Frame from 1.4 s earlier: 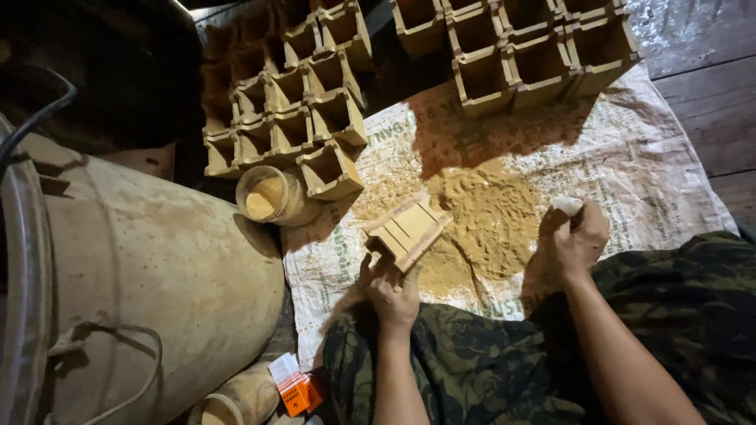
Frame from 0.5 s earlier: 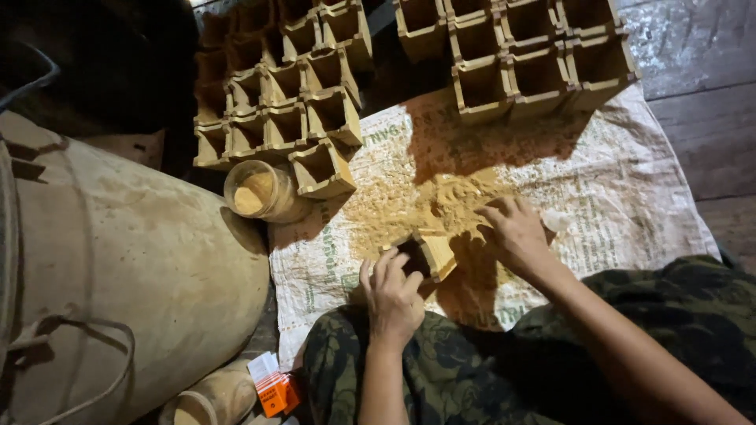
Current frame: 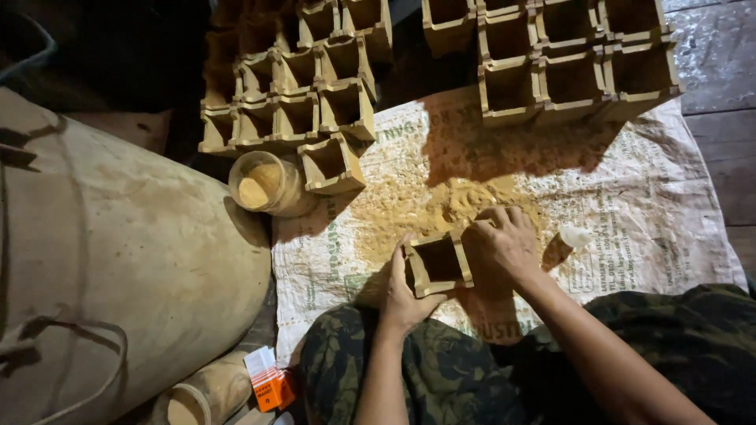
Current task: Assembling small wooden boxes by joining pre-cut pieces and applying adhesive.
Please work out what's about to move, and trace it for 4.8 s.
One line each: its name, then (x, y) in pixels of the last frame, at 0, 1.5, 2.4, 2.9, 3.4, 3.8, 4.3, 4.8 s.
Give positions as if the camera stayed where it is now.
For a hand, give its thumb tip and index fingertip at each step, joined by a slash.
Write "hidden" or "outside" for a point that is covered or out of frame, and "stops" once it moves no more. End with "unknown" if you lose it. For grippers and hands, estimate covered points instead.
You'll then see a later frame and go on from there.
left hand: (450, 291)/(405, 225) (455, 304)/(418, 244) (453, 304)/(417, 245) (450, 304)/(418, 247) (449, 305)/(421, 246) (446, 300)/(416, 242) (448, 302)/(416, 242) (455, 301)/(420, 249)
right hand: (483, 233)/(482, 229) (471, 248)/(472, 235) (468, 240)/(470, 232) (494, 251)/(493, 248) (473, 257)/(473, 248) (471, 256)/(470, 236) (476, 238)/(477, 225) (492, 247)/(494, 244)

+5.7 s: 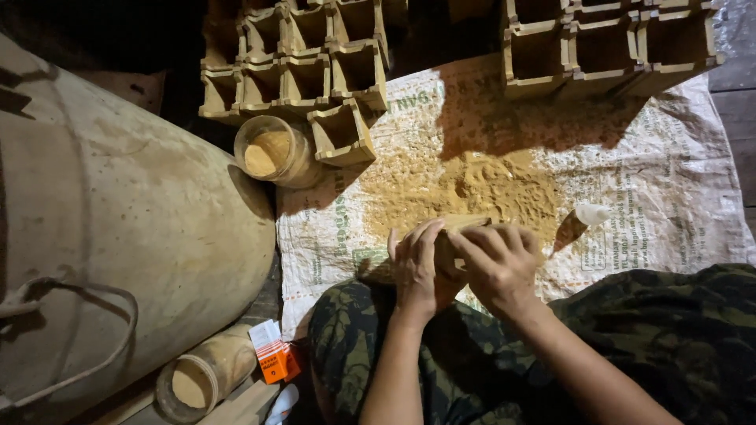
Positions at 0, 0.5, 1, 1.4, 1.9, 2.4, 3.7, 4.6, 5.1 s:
small open wooden box: (456, 244) (455, 243) (455, 248) (448, 240) (446, 237) (445, 235) stops
left hand: (467, 269)/(444, 222) (462, 262)/(439, 224) (458, 270)/(432, 222) (455, 270)/(417, 214) (454, 270)/(417, 208) stops
right hand: (452, 248)/(453, 240) (462, 255)/(445, 243) (494, 241)/(481, 233) (513, 250)/(509, 249) (486, 259)/(490, 256) (475, 252)/(481, 237) (488, 252)/(486, 245) (478, 248)/(478, 232) (480, 250)/(476, 233)

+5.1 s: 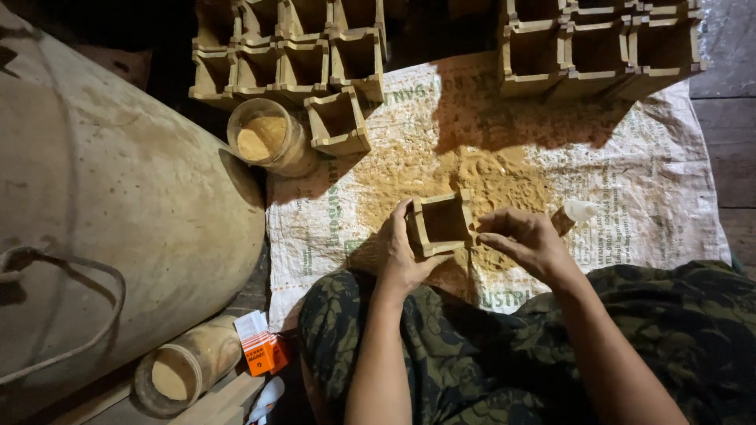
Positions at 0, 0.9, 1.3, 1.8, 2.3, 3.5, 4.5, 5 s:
small open wooden box: (441, 224) (450, 227) (453, 227) (455, 225) (454, 225) (453, 235) (449, 226) (448, 229)
right hand: (480, 243)/(476, 227) (498, 238)/(499, 235) (513, 222)/(513, 230) (455, 248)/(453, 255) (468, 266)/(452, 259) (508, 256)/(505, 256) (461, 275)/(440, 259) (572, 222)/(624, 207)

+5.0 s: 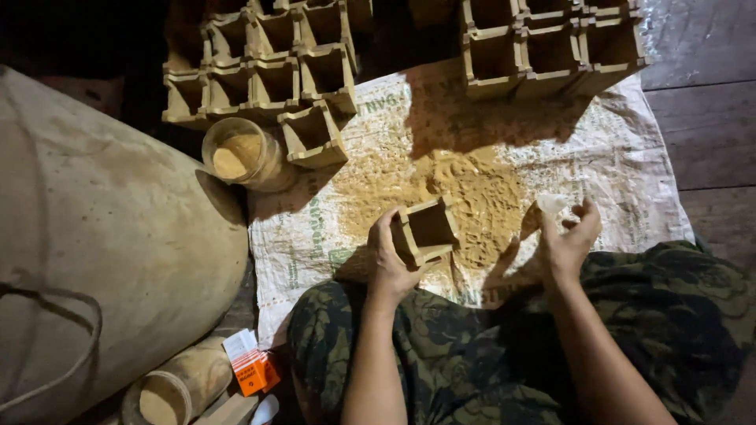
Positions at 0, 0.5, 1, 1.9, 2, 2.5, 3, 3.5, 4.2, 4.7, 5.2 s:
small white glue bottle: (552, 207) (519, 245) (492, 262) (486, 264) (485, 264) (485, 264) (484, 266) (484, 266) (496, 238) (486, 235) (485, 236)
right hand: (545, 215)/(591, 198) (502, 252)/(523, 237) (489, 264)/(494, 253) (486, 259)/(487, 255) (487, 260)/(487, 255) (487, 263)/(486, 259) (488, 261)/(485, 259) (490, 261)/(486, 261) (501, 234)/(500, 237) (486, 230)/(489, 231) (487, 234)/(487, 230)

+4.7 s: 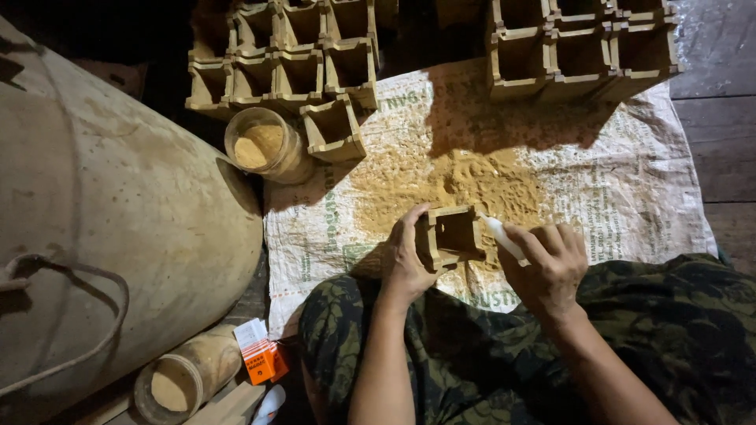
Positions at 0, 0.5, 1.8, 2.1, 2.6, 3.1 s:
small white glue bottle: (506, 237) (504, 238) (463, 238) (462, 238) (481, 252) (470, 280)
left hand: (454, 260)/(428, 207) (452, 263)/(427, 206) (441, 248)/(429, 207) (439, 248)/(429, 206) (446, 257)/(425, 206) (436, 249)/(419, 205)
right hand: (505, 232)/(508, 233) (506, 236)/(507, 232) (471, 237)/(465, 234) (471, 239)/(465, 237) (483, 246)/(484, 246) (474, 275)/(469, 270)

